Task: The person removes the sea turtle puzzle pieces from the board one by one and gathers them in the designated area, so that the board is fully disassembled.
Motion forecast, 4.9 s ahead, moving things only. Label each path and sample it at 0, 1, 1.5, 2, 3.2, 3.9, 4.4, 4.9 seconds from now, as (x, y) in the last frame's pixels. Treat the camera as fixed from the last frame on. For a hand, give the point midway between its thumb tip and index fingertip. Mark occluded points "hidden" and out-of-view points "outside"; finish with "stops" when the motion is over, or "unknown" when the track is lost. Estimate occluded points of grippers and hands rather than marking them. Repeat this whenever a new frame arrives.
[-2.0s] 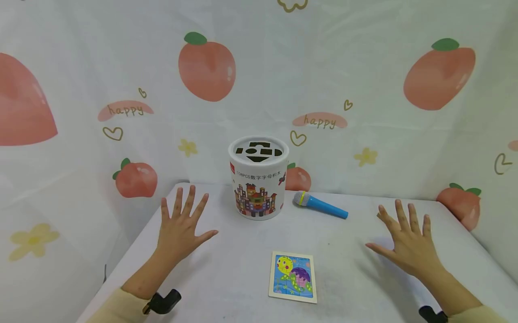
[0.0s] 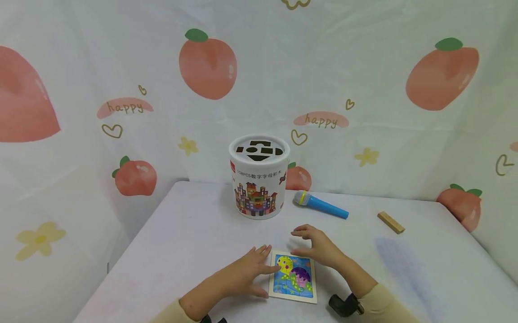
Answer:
blue and yellow corner puzzle piece: (282, 261) (282, 261) (282, 262) (282, 261) (299, 258) (321, 260) (327, 259) (326, 260)
right hand: (289, 245) (276, 261) (277, 258) (277, 257) (296, 255) (318, 256) (325, 258) (325, 259)

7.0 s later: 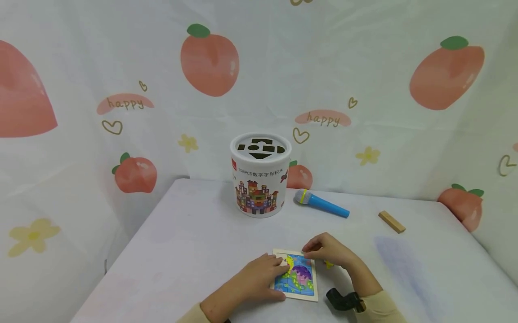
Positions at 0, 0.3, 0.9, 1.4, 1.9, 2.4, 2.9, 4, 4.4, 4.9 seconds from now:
right hand: (300, 257) (292, 260) (290, 260) (290, 260) (289, 259) (290, 259) (293, 261) (293, 257) (293, 256) (301, 255)

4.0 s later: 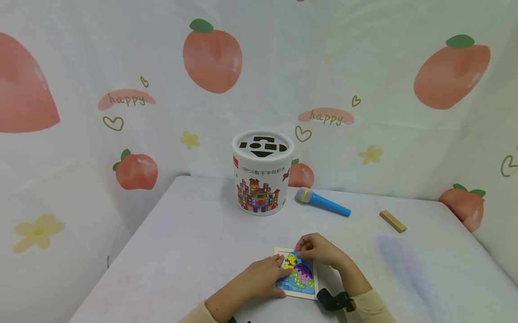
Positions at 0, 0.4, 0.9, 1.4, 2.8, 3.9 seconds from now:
blue and yellow edge puzzle piece: (293, 257) (293, 257) (303, 257) (316, 255) (341, 255) (346, 260)
right hand: (294, 255) (294, 255) (302, 253) (315, 252) (342, 253) (347, 259)

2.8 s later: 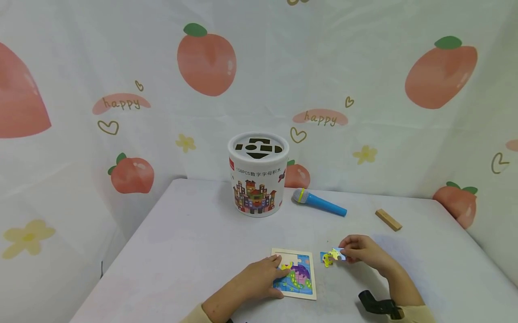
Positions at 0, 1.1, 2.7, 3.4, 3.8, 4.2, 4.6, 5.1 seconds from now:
right hand: (338, 252) (344, 258) (344, 264) (346, 262) (341, 254) (329, 252) (319, 253) (306, 255)

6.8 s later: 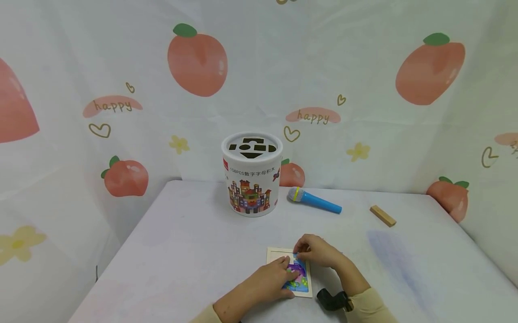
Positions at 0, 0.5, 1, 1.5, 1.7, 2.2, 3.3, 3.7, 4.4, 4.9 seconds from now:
blue and purple corner puzzle piece: (299, 259) (299, 259) (299, 257) (305, 257) (312, 256) (329, 255) (345, 256) (351, 257) stops
right hand: (294, 257) (295, 257) (295, 257) (301, 255) (307, 254) (325, 253) (344, 254) (349, 254) (354, 256) (356, 257)

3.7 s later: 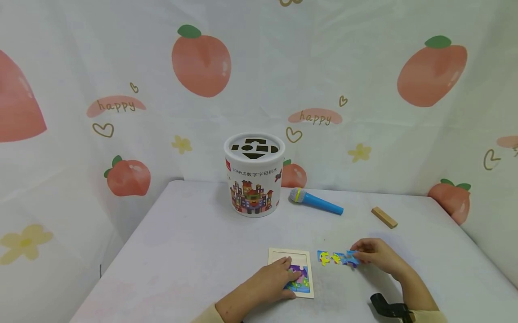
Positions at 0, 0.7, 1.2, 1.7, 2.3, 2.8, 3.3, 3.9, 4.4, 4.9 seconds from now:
right hand: (351, 256) (356, 257) (357, 258) (353, 262) (354, 265) (355, 261) (341, 257) (314, 255) (295, 258) (285, 260)

